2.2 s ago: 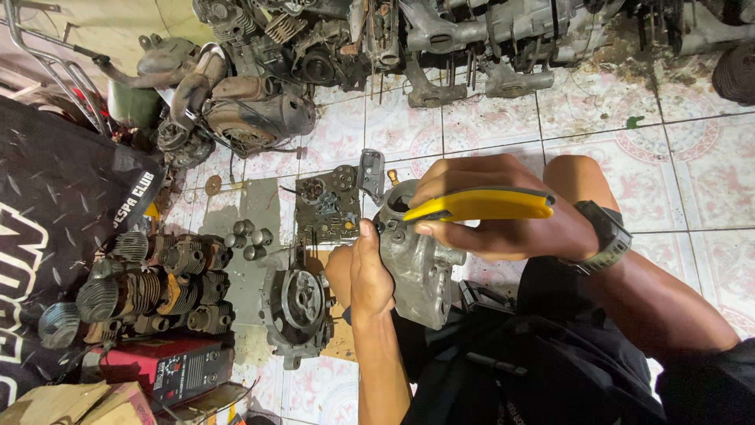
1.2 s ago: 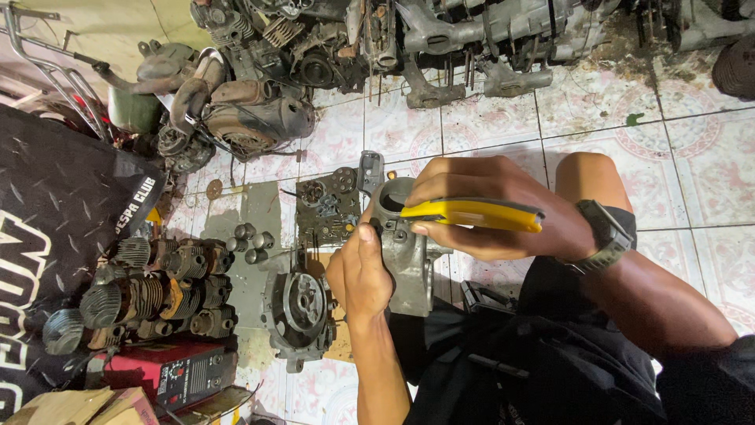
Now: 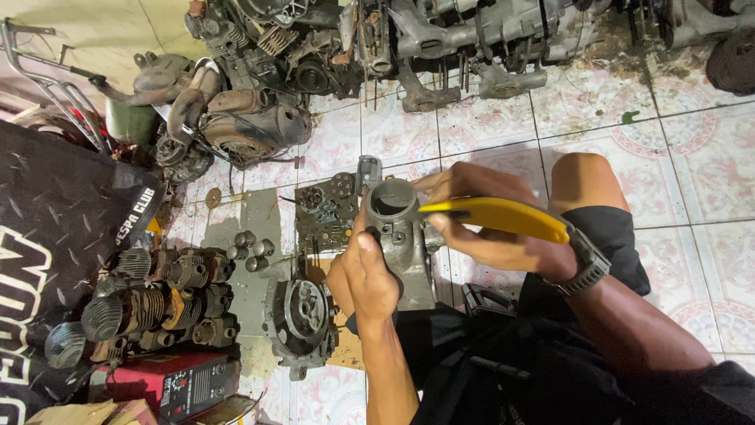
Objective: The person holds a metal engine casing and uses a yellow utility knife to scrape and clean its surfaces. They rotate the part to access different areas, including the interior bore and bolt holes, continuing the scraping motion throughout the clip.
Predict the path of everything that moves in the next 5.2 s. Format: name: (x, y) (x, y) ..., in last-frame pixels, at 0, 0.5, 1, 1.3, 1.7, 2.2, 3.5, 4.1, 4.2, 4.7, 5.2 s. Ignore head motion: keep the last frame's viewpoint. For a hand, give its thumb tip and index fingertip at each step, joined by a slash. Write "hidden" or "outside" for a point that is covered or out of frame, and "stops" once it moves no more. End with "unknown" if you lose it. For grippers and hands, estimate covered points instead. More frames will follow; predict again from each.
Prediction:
yellow utility knife: (493, 215) (483, 235) (498, 237) (488, 237) (494, 231) (489, 239) (484, 237) (480, 235) (480, 242) (479, 243) (479, 249)
left hand: (362, 243)/(369, 198) (349, 247)/(370, 207) (345, 251)/(365, 216) (349, 242)/(376, 214) (347, 239)/(377, 216) (342, 236)/(377, 217) (339, 236)/(373, 202) (337, 230)/(379, 208) (339, 234)/(374, 207) stops
right hand: (432, 221)/(436, 217) (423, 246)/(420, 224) (433, 248)/(447, 235) (432, 240)/(431, 231) (431, 236)/(432, 226) (433, 243)/(433, 243) (430, 235)/(429, 226) (427, 231)/(426, 221) (427, 229)/(427, 219) (423, 243)/(424, 233) (425, 252)/(423, 241)

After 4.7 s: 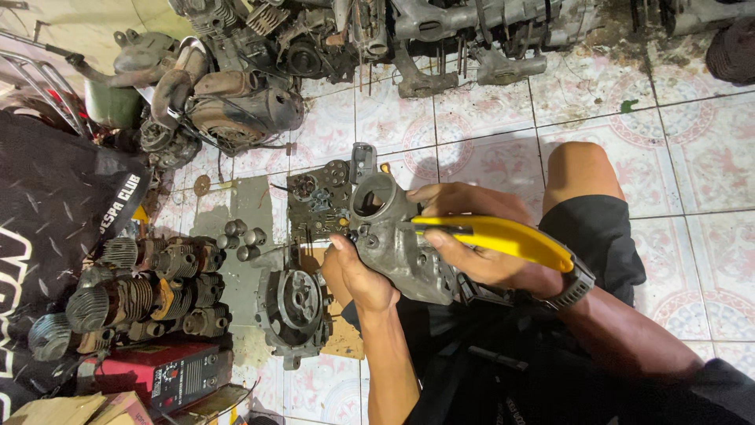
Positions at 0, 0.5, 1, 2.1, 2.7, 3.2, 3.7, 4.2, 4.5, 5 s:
yellow utility knife: (493, 236) (494, 243) (499, 242) (506, 241) (513, 233) (509, 236) (513, 219) (509, 221) stops
left hand: (342, 227)/(380, 195) (345, 227)/(380, 195) (351, 223)/(381, 192) (332, 236)/(375, 211) (347, 233)/(382, 206) (345, 234)/(381, 215) (336, 237)/(378, 226) (335, 220)/(378, 234) (332, 221)/(376, 235) (336, 228)/(377, 241)
right hand: (434, 235)/(434, 225) (435, 244)/(433, 233) (437, 242)/(438, 234) (457, 244)/(451, 235) (452, 234)/(446, 232) (449, 227)/(446, 223) (449, 217)/(452, 207) (449, 230)/(446, 222) (446, 229)/(439, 220) (447, 237)/(439, 230)

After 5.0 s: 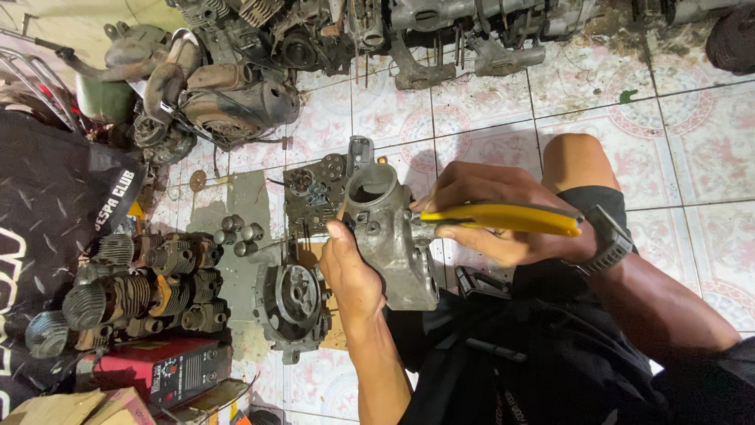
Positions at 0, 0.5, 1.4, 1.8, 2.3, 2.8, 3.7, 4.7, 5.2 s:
yellow utility knife: (500, 218) (500, 224) (502, 227) (503, 243) (492, 262) (489, 265) (497, 280) (489, 285) (495, 297)
left hand: (329, 224)/(372, 237) (326, 223)/(366, 213) (323, 230)/(358, 211) (324, 228)/(356, 207) (326, 230)/(366, 224) (318, 225)/(367, 222) (307, 215)/(353, 201) (310, 219)/(356, 207) (304, 217)/(339, 199)
right hand: (442, 232)/(433, 225) (446, 238)/(437, 235) (437, 243)/(428, 236) (438, 245)/(429, 228) (436, 258)/(434, 240) (430, 257)/(428, 242) (437, 271)/(434, 253) (430, 268)/(428, 253) (426, 281)/(419, 265)

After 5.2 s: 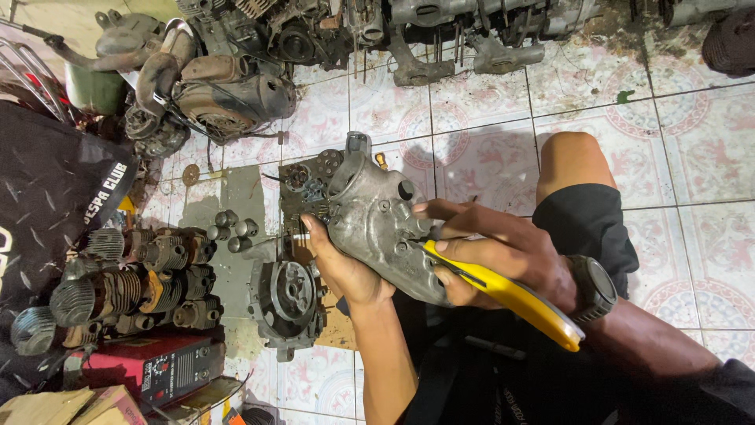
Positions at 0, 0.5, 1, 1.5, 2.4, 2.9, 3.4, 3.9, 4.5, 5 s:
grey metal engine casing: (383, 231) (379, 218) (400, 202) (394, 194) (387, 185) (391, 184) stops
yellow utility knife: (503, 290) (505, 304) (540, 180) (517, 168) (482, 258) (492, 252) (490, 265) (498, 265) (503, 266) (497, 274)
left hand: (305, 209)/(340, 191) (301, 230)/(325, 183) (351, 255)/(329, 228) (339, 226)/(349, 196) (331, 221)/(314, 193) (337, 217)/(323, 189) (341, 224)/(330, 195) (341, 225)/(324, 197) stops
right hand: (432, 274)/(425, 257) (439, 290)/(449, 266) (516, 162)/(512, 159) (452, 158)/(472, 139) (433, 242)/(447, 229) (438, 235)/(446, 217) (438, 250)/(448, 236) (448, 247)/(456, 231) (445, 247)/(453, 229) (448, 252)/(460, 238)

